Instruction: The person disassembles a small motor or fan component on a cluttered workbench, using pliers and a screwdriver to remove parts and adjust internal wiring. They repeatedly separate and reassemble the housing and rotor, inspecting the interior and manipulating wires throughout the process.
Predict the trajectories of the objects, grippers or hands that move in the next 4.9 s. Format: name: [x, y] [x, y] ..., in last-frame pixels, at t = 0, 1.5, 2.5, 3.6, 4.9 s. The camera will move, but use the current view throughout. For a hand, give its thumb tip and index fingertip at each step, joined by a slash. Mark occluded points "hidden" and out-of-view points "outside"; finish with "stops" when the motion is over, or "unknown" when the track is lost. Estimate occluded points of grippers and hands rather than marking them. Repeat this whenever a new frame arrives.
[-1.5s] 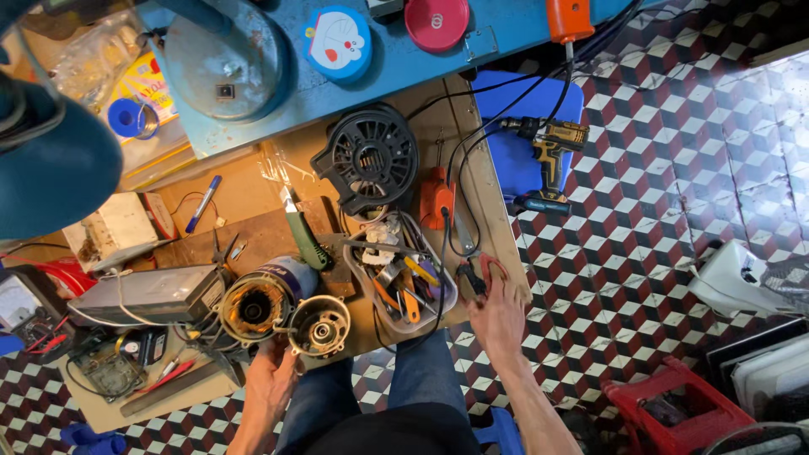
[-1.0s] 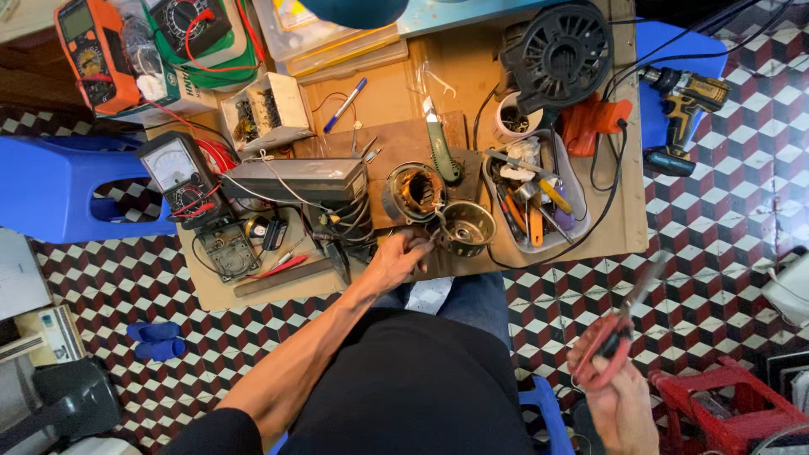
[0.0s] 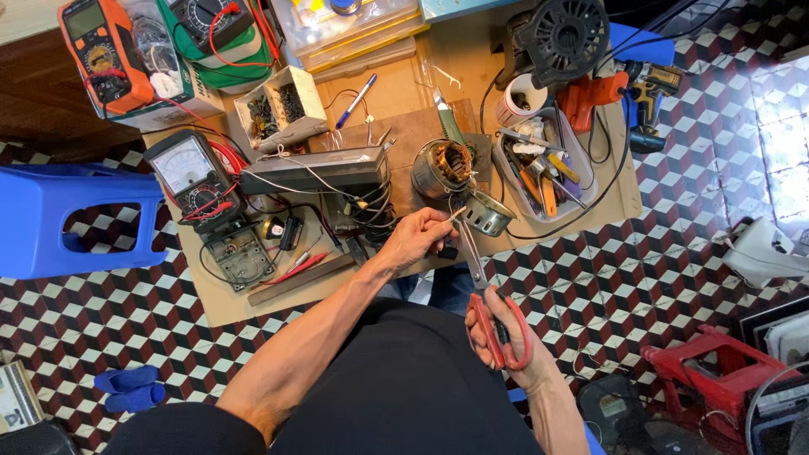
red-handled scissors: [484, 293] [495, 263] [530, 324] [583, 162] [592, 169]
left hand: [448, 225]/[450, 223] [441, 221]/[441, 217] [441, 220]/[439, 223] [387, 201]/[382, 204] [319, 191]/[317, 184]
right hand: [494, 292]/[472, 324] [497, 290]/[532, 272] [514, 330]/[528, 339] [586, 195]/[607, 179] [522, 246]/[545, 236]

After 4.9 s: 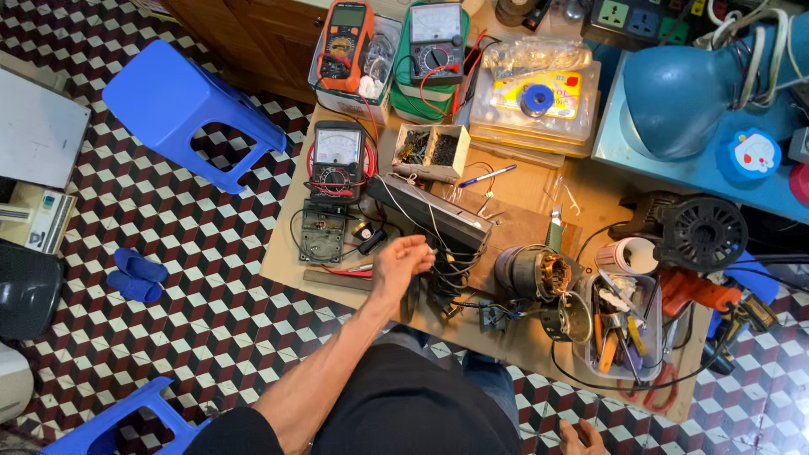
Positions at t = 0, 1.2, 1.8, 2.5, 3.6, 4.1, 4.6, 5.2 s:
motor stator with copper windings and vented housing: [541, 274] [541, 274] [543, 293] stops
round metal motor end cap: [566, 317] [573, 334] [571, 338] [560, 355] [534, 355] stops
left hand: [424, 248]/[425, 241] [485, 232]/[493, 199] [520, 318]/[545, 265] [502, 330]/[501, 305] [500, 336]/[503, 338] [502, 351]/[503, 337] [508, 356]/[503, 341] [508, 353]/[506, 342]
right hand: [559, 403]/[585, 408] [562, 364]/[589, 358] [538, 345]/[586, 328] [535, 352]/[564, 359] [505, 364]/[570, 356] [554, 381]/[565, 371] [556, 378]/[541, 363] [561, 373]/[543, 362]

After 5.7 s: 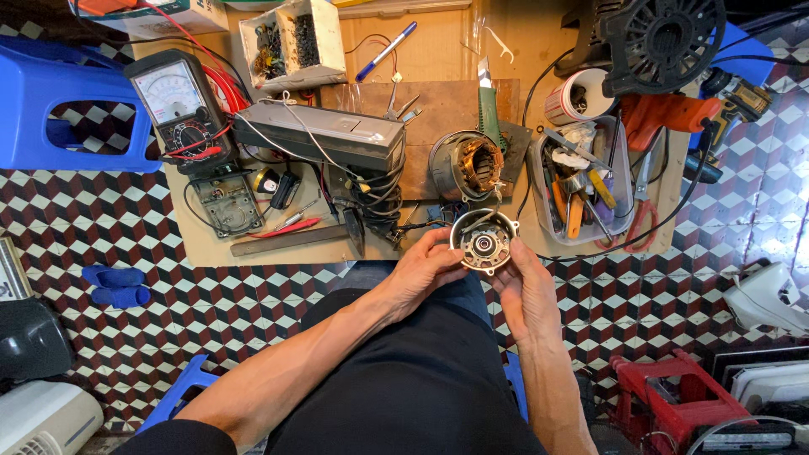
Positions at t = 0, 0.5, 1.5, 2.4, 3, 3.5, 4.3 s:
motor stator with copper windings and vented housing: [470, 166] [470, 166] [473, 160] [385, 158] [425, 73] [456, 41] [467, 60]
round metal motor end cap: [483, 240] [485, 243] [482, 235] [459, 209] [474, 149] [471, 127] [466, 133]
left hand: [459, 249]/[459, 231] [484, 284]/[472, 233] [478, 204]/[455, 120] [428, 199]/[377, 120] [434, 85]/[417, 39] [482, 81]/outside [491, 74]/[447, 3]
right hand: [520, 244]/[503, 237] [514, 247]/[504, 238] [516, 241]/[502, 231] [485, 195]/[490, 182] [514, 127]/[498, 133] [497, 74]/[524, 9] [509, 70]/[486, 40]

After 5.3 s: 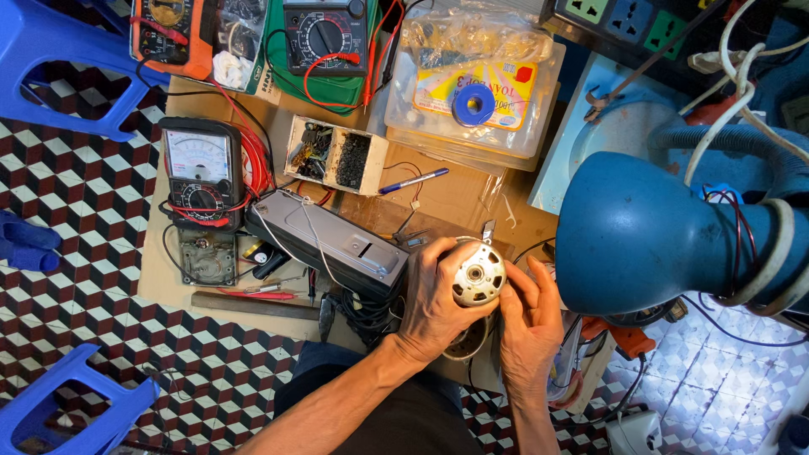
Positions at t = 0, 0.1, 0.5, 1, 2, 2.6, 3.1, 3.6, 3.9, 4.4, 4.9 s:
motor stator with copper windings and vented housing: [475, 274] [477, 280] [467, 287] [479, 289] [459, 266] [462, 268] [464, 270] [469, 270] [476, 275] [485, 282] [486, 285]
left hand: [497, 298]/[471, 245] [498, 301]/[472, 252] [491, 313]/[462, 261] [500, 319]/[486, 273] [477, 294]/[457, 236] [478, 298]/[464, 238] [484, 300]/[469, 242] [489, 307]/[476, 246] [492, 311]/[481, 246] [494, 317]/[491, 252] [494, 318]/[492, 257]
right hand: [507, 289]/[530, 261] [507, 293]/[535, 264] [506, 308]/[535, 279] [520, 313]/[544, 284] [497, 293]/[506, 266] [494, 281]/[496, 254] [494, 284]/[498, 255] [503, 285]/[502, 261] [511, 291]/[505, 268] [517, 297]/[511, 274] [520, 299]/[514, 277]

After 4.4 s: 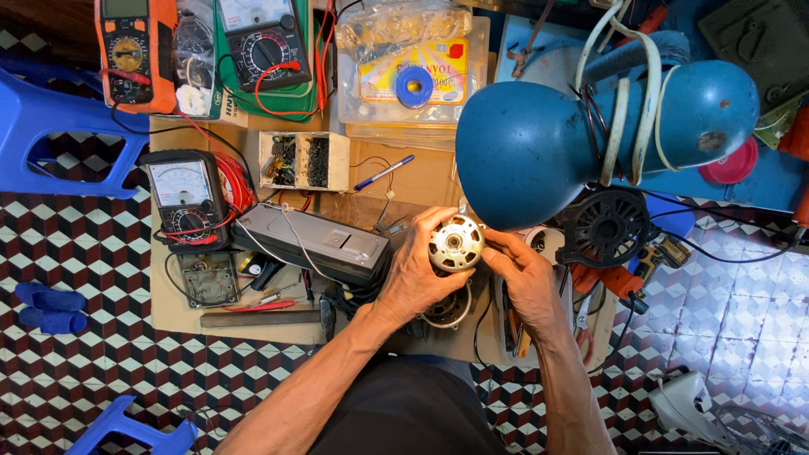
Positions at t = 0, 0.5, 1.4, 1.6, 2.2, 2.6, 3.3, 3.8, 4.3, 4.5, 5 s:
right hand: [488, 250]/[483, 233] [491, 252]/[486, 235] [490, 250]/[489, 225] [471, 261]/[489, 220] [469, 267]/[487, 221] [491, 256]/[492, 222] [444, 267]/[483, 213] [444, 267]/[483, 210] [436, 266]/[488, 205] [464, 263]/[515, 218] [485, 336]/[525, 314]

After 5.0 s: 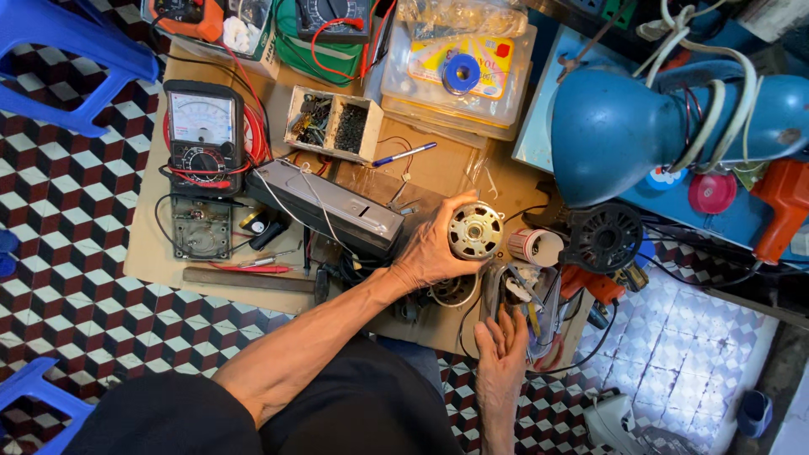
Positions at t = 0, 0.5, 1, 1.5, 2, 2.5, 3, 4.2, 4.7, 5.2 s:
motor stator with copper windings and vented housing: [474, 231] [478, 237] [472, 233] [468, 226] [468, 227] [472, 233] [471, 235] [468, 234] [469, 233] [454, 216]
left hand: [486, 263]/[471, 195] [482, 266]/[483, 203] [472, 262]/[475, 200] [471, 256]/[464, 190] [471, 256]/[464, 191] [472, 262]/[470, 200] [471, 264]/[468, 201] [474, 261]/[464, 198] [476, 261]/[465, 199] [475, 247]/[446, 190]
right hand: [482, 325]/[518, 311] [494, 304]/[526, 277] [497, 301]/[521, 266] [493, 304]/[517, 271] [488, 306]/[512, 271] [486, 307]/[510, 273] [485, 307]/[508, 272] [485, 307]/[506, 273] [485, 308]/[506, 274] [475, 305]/[495, 277]

